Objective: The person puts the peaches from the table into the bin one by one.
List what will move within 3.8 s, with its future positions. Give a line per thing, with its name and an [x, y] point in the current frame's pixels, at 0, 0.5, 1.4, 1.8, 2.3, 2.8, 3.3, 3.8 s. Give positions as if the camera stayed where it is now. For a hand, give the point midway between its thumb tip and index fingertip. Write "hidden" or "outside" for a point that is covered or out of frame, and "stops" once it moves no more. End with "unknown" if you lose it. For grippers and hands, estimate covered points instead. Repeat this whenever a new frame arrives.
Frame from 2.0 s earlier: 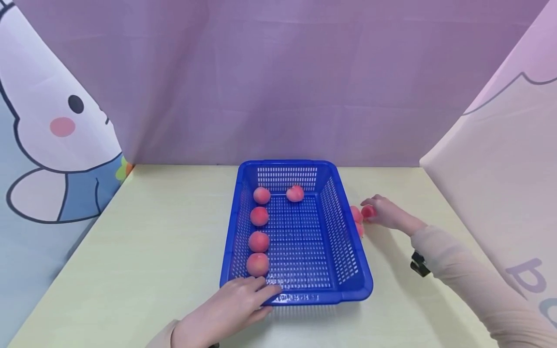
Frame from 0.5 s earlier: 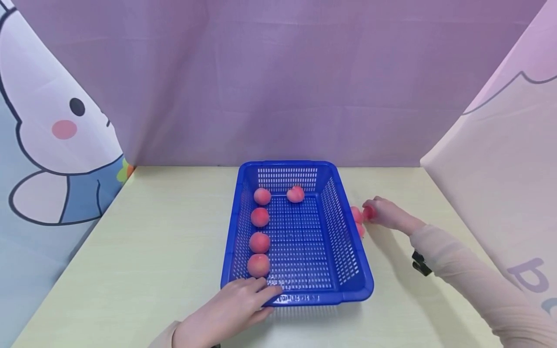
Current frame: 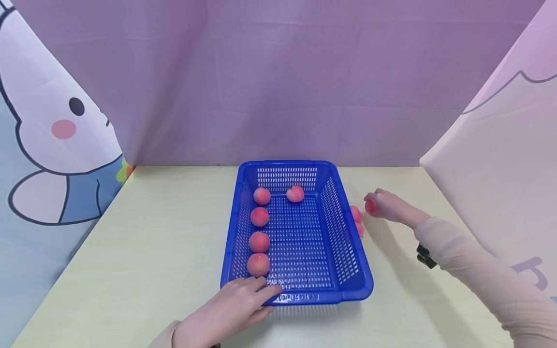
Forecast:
pink peach: [373, 206] [373, 200] [367, 185] [360, 179] [347, 172] [336, 170] [323, 173] [312, 180]
right hand: [368, 208] [367, 201] [361, 186] [354, 180] [341, 175] [329, 173] [315, 175] [307, 181]

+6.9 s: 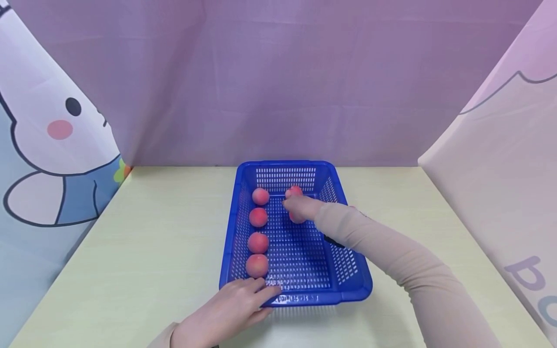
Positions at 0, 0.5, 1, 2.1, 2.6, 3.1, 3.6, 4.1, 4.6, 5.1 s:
right hand: [282, 201] [284, 207] [288, 214] [294, 201] [309, 193] [327, 188] [348, 188] [352, 196] [350, 202] [347, 207]

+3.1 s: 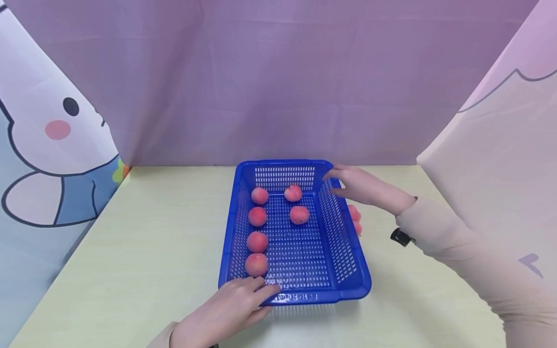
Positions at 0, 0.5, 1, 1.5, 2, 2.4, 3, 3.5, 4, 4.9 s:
pink peach: [354, 214] [354, 214] [354, 214] [354, 214] [354, 214] [354, 214] [354, 211] [354, 209] [358, 203] [360, 188]
right hand: [326, 187] [346, 187] [351, 195] [349, 201] [346, 206] [344, 210] [345, 212] [344, 211] [350, 203] [352, 188]

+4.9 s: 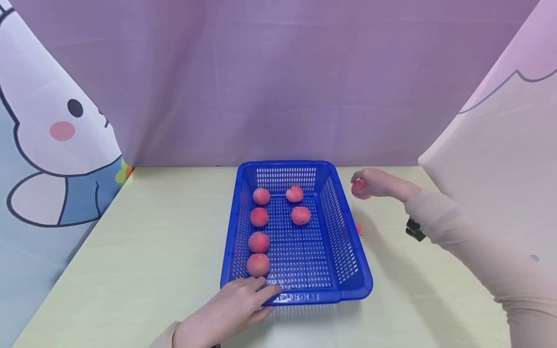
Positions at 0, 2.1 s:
pink peach: [361, 189] [305, 207]
right hand: [353, 189] [296, 212]

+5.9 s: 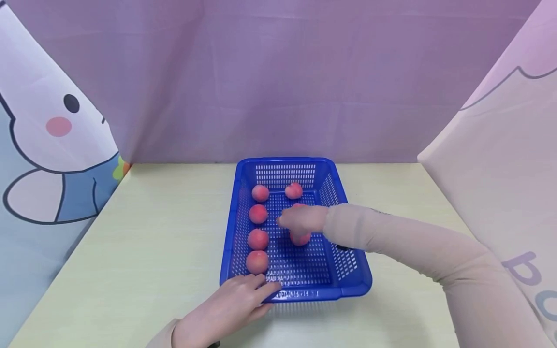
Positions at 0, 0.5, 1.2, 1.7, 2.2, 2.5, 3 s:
right hand: [286, 233] [290, 225] [310, 212] [325, 206] [342, 198] [347, 201] [353, 209]

